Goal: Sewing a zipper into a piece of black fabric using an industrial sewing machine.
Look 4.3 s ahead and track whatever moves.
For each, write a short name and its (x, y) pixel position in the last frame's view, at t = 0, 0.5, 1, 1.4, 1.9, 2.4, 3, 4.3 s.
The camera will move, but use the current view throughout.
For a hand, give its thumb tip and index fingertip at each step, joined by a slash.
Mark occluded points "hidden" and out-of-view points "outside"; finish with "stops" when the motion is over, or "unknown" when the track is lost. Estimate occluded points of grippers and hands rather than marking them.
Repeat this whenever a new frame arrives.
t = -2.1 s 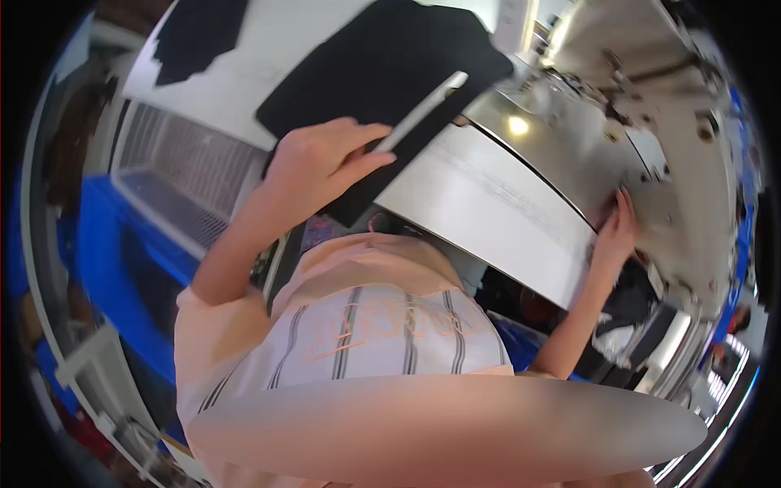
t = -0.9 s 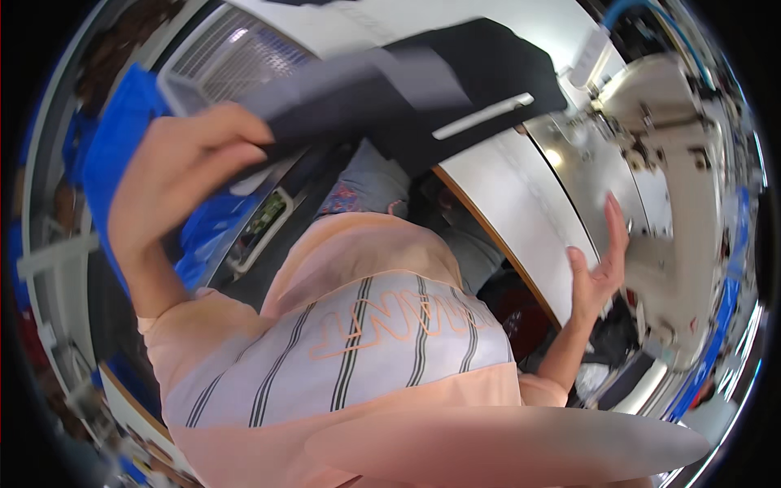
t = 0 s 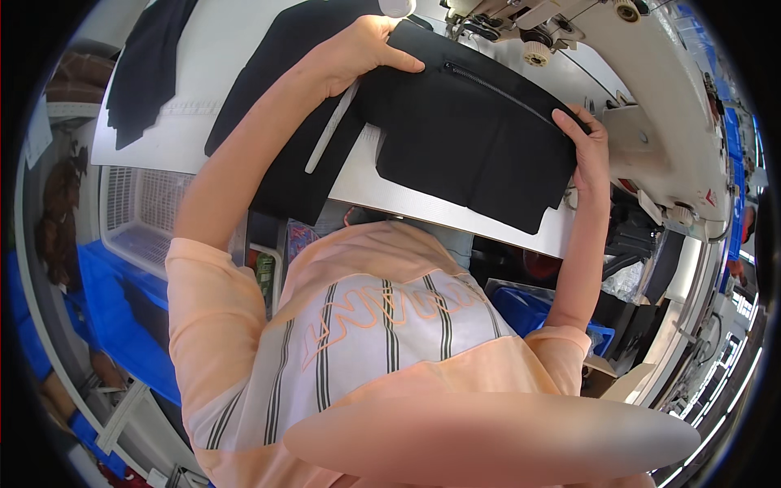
black fabric panel with zipper: (470, 132) (465, 133) (466, 136) (466, 137) (464, 139) (463, 144) (441, 190) (426, 202)
metal thread snips: (589, 107) (589, 107) (589, 107) (589, 107) (582, 115) (587, 127) (489, 213) (426, 156)
left hand: (419, 68)/(421, 43) (419, 67)/(420, 40) (416, 72)/(415, 54) (421, 73)/(418, 62) (417, 78)/(415, 68) (412, 84)/(413, 73) (376, 166)/(404, 160) (384, 184)/(402, 168)
right hand: (554, 110)/(554, 107) (555, 112)/(553, 109) (563, 113)/(559, 109) (592, 106)/(600, 106) (594, 123)/(595, 110) (598, 129)/(597, 125) (499, 215)/(493, 195) (443, 168)/(449, 156)

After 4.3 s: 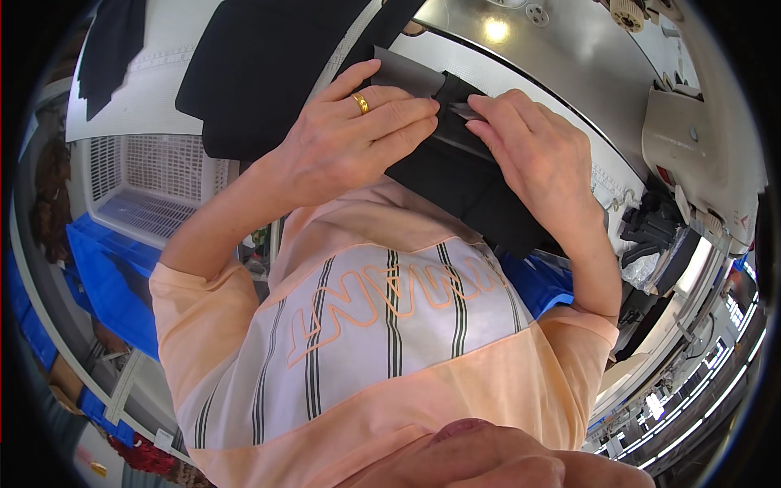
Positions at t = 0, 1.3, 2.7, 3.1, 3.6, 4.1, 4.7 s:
black fabric panel with zipper: (454, 165) (453, 166) (471, 152) (478, 146) (488, 109) (497, 78) (492, 81)
metal thread snips: (471, 113) (464, 112) (479, 126) (580, 122) (600, 73) (575, 47) (570, 39)
left hand: (401, 138)/(426, 120) (393, 136)/(426, 121) (454, 66)/(478, 49) (457, 73)/(486, 60) (471, 29)/(494, 9) (462, 9)/outside (468, 10)/outside
right hand: (478, 125)/(487, 111) (474, 123)/(485, 110) (471, 106)/(459, 84) (538, 101)/(526, 100) (562, 45)/(550, 46) (539, 51)/(550, 36) (522, 45)/(519, 50)

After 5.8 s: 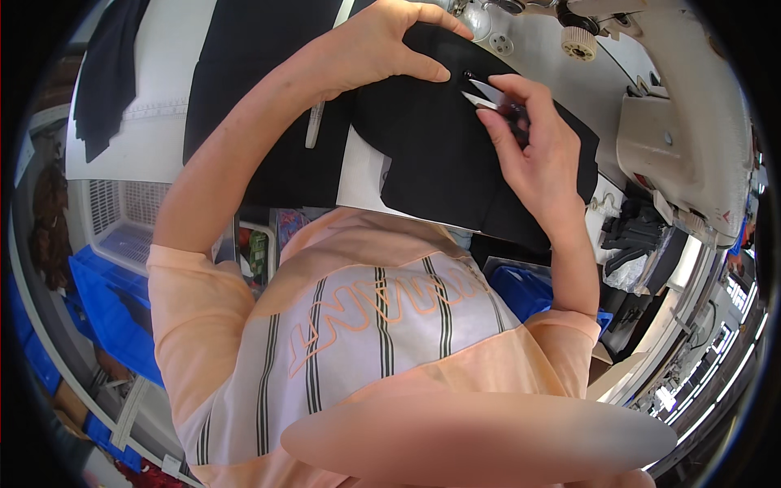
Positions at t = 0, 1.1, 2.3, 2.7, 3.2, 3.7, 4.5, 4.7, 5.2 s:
black fabric panel with zipper: (461, 144) (466, 145) (481, 142) (468, 150) (466, 151) (465, 159) stops
metal thread snips: (503, 105) (505, 131) (585, 107) (569, 116) (553, 121) (477, 125) (507, 106) (543, 89) (562, 129)
left hand: (447, 74)/(468, 39) (449, 79)/(474, 45) (447, 79)/(480, 44) (445, 83)/(474, 48) (450, 88)/(479, 52) (446, 91)/(478, 53) (446, 90)/(466, 54) (443, 90)/(472, 56) (436, 91)/(446, 75)
right hand: (482, 113)/(498, 81) (485, 103)/(482, 76) (551, 99)/(542, 101) (547, 120)/(533, 122) (525, 115)/(513, 122) (476, 108)/(470, 84) (465, 104)/(475, 94) (500, 84)/(495, 83) (560, 125)/(559, 109)

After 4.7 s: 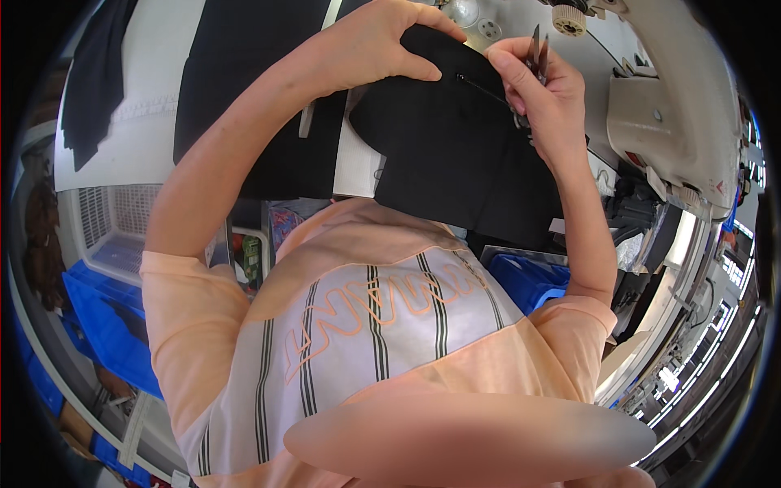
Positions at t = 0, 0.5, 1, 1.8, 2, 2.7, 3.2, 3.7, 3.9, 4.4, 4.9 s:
black fabric panel with zipper: (458, 140) (459, 143) (455, 153) (455, 149) (460, 147) (452, 197) (443, 208) (443, 209) (448, 203) stops
metal thread snips: (535, 68) (556, 108) (485, 104) (473, 94) (542, 103) (544, 181) (487, 172) (471, 165) (497, 146) (484, 162) (477, 160)
left hand: (436, 74)/(462, 41) (429, 75)/(437, 59) (430, 78)/(439, 69) (431, 74)/(435, 64) (420, 52)/(427, 33) (406, 158)/(427, 146) (391, 166)/(405, 168) (391, 179)/(405, 173) (389, 175)/(403, 172) (389, 160)/(402, 162) (379, 152)/(402, 152)
right hand: (493, 65)/(486, 65) (552, 103)/(549, 88) (465, 113)/(486, 99) (459, 106)/(479, 96) (505, 111)/(519, 81) (506, 191)/(517, 155) (455, 176)/(467, 141) (450, 173)/(456, 139) (466, 150)/(470, 119) (446, 167)/(441, 151) (439, 147)/(440, 138)

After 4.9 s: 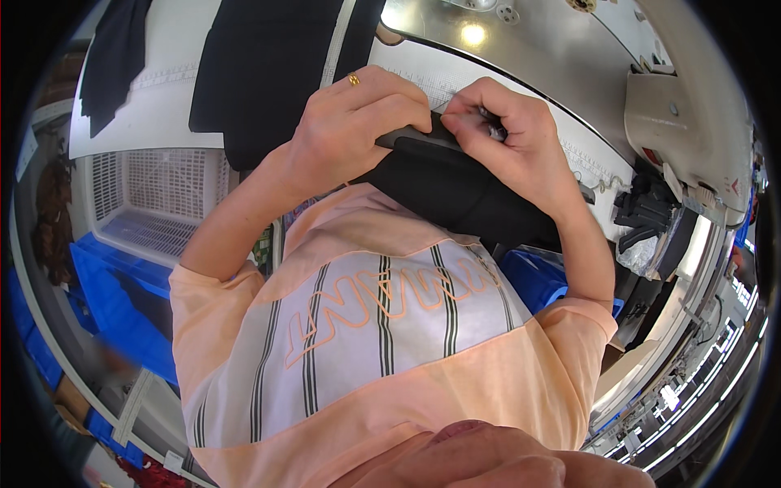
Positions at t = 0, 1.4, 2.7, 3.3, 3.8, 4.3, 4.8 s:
black fabric panel with zipper: (459, 181) (459, 135) (472, 77) (474, 77) stops
metal thread snips: (492, 124) (615, 69) stops
left hand: (394, 123)/(417, 121) (419, 59)/(424, 59) outside (404, 10)/(393, 1) outside (403, 48)/(414, 43) outside
right hand: (455, 119)/(456, 111) (569, 102)/(573, 83) (535, 65)/(550, 36) (532, 68)/(546, 36) (532, 69)/(546, 36) (490, 75)/(491, 31) (569, 63)/(576, 38)

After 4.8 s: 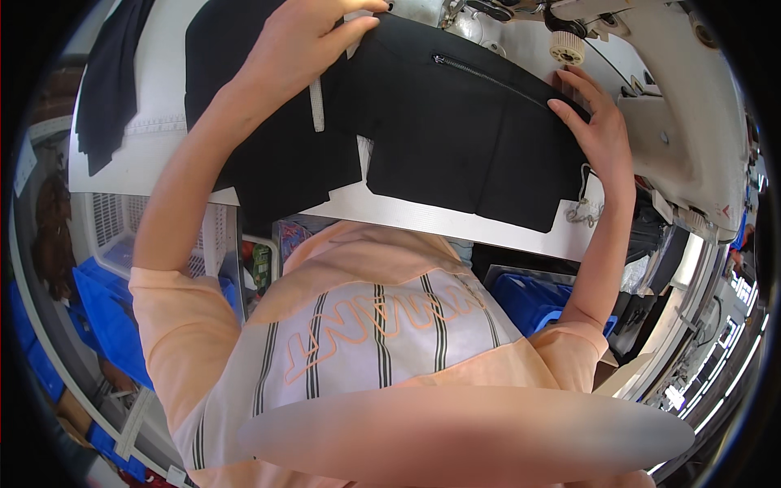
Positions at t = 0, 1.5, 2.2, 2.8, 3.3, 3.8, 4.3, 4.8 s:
black fabric panel with zipper: (461, 127) (474, 143) stops
left hand: (366, 22)/(368, 3) (440, 36)/(424, 25) outside outside (439, 31)/(438, 23) (435, 6)/outside outside (428, 40)/(420, 44)
right hand: (555, 96)/(563, 68) (456, 83)/(466, 83) (476, 85)/(476, 71) (431, 61)/(442, 33) (464, 60)/(460, 34) (466, 53)/(458, 28) (483, 146)/(485, 108) (441, 42)/(451, 44)

